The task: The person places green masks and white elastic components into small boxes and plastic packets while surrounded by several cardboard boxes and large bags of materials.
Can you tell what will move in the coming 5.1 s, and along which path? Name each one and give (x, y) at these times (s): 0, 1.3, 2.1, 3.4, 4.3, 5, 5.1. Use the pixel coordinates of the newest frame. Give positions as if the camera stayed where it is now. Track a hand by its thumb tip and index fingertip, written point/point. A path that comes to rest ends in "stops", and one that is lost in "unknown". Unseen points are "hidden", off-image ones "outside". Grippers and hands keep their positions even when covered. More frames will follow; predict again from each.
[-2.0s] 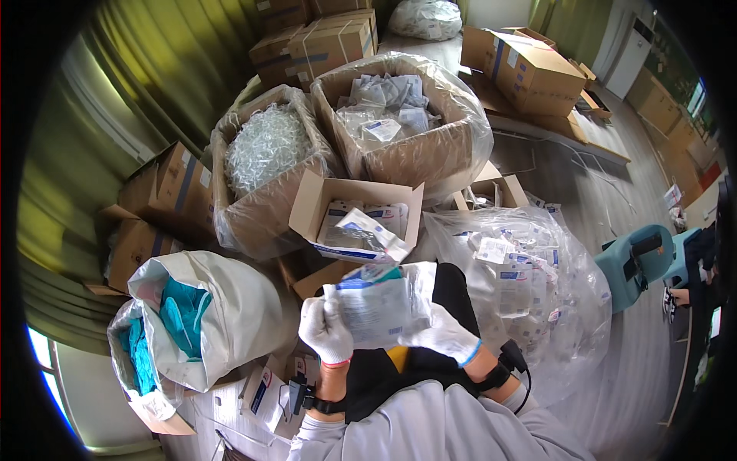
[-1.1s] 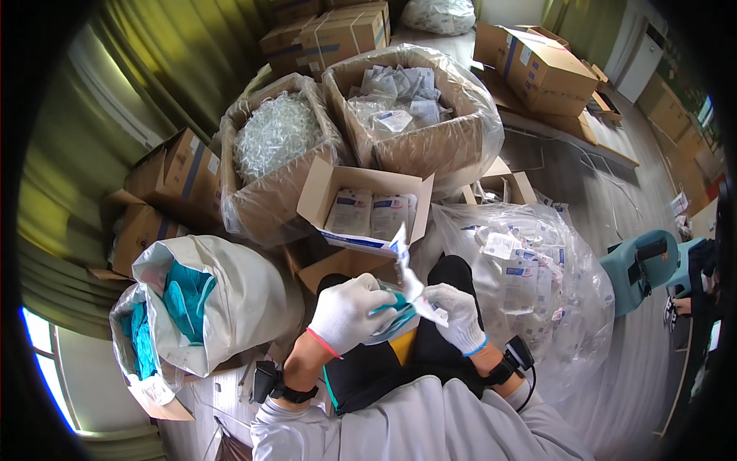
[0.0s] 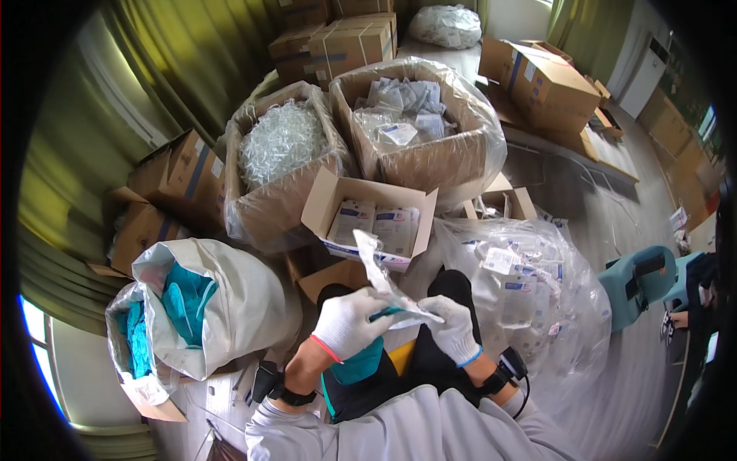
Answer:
clear printed plastic packet: (403, 309) (475, 313) hidden hidden hidden hidden hidden
teal folded masks: (363, 349) (394, 317) (395, 310) (378, 274) (398, 288) (405, 296) (438, 313)
bunch of white elastic straps: hidden hidden hidden (414, 268) (404, 334) (417, 259) (423, 233)
left hand: (388, 317)/(389, 303) (386, 311)/(377, 307) (375, 284)/(378, 285) (394, 275)/(386, 257) (377, 312)/(412, 328) (424, 323)/(418, 322) (440, 330)/(435, 329)
right hand: (427, 314)/(423, 307) (504, 316)/(502, 316) (430, 316)/(425, 294) (419, 235)/(415, 247) (409, 281)/(392, 284) (409, 244)/(403, 251) (419, 226)/(413, 232)

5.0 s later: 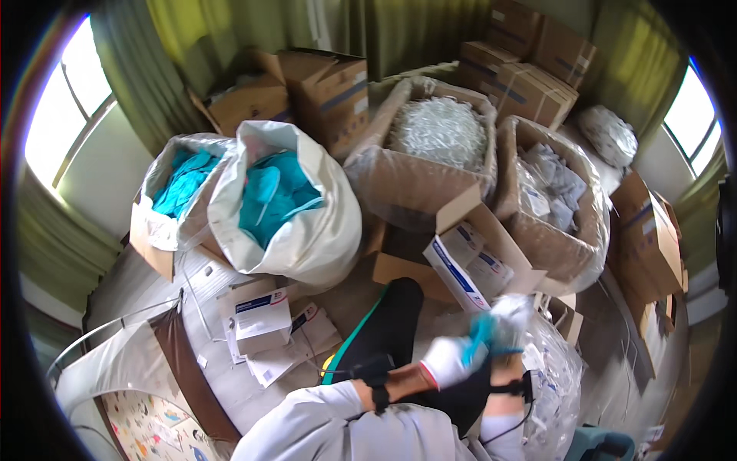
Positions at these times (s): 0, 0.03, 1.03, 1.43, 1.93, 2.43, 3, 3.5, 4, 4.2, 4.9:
teal folded masks: (480, 337) (493, 367) hidden hidden hidden hidden hidden hidden hidden hidden hidden
bunch of white elastic straps: (510, 316) (525, 299) (530, 312) (521, 322) (515, 333) (508, 364) (624, 380) (551, 344) (545, 354) (545, 357) (518, 372)
left hand: (478, 368)/(474, 363) (484, 381)/(480, 378) (439, 278)/(449, 275) (489, 330)/(506, 295) (473, 343)/(470, 337) (496, 360)/(486, 385) (446, 377)/(427, 386) (506, 331)/(508, 351) (521, 364)/(507, 393) (518, 371)/(496, 391) (505, 371)/(492, 383)
right hand: (513, 300)/(506, 302) (526, 292)/(519, 292) (554, 285)/(547, 294) (541, 296)/(528, 307) (512, 329)/(502, 332) (481, 372)/(485, 364) (618, 375)/(614, 388) (586, 309)/(579, 338) (542, 340)/(535, 336) (531, 350)/(530, 344) (499, 380)/(500, 373)

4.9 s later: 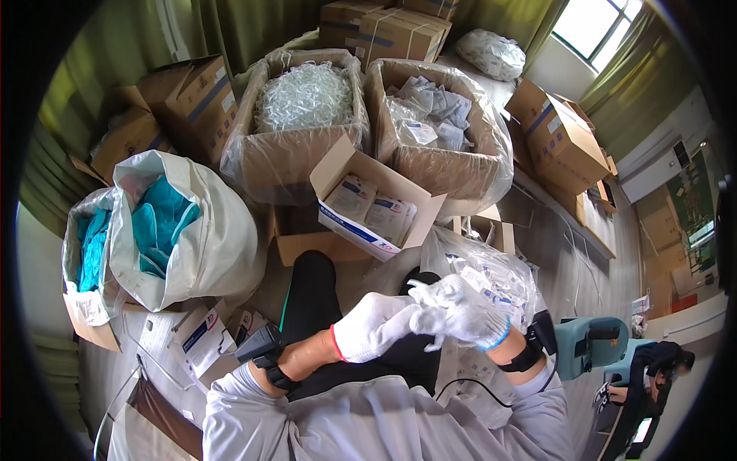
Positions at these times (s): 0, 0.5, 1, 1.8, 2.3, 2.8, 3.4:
bunch of white elastic straps: (434, 307) (472, 279) (421, 314) (442, 251) (365, 253) (340, 255) hidden
left hand: (418, 310)/(413, 326) (391, 292)/(403, 302) (402, 316)/(399, 338) (314, 250)/(318, 254) (332, 232)/(332, 221) (343, 253)/(347, 251) (289, 75)/(282, 56)
right hand: (416, 322)/(416, 314) (480, 256)/(483, 274) (406, 320)/(410, 324) (485, 215)/(475, 257) (380, 227)/(368, 232) (349, 258)/(340, 243) (436, 284)/(430, 286)

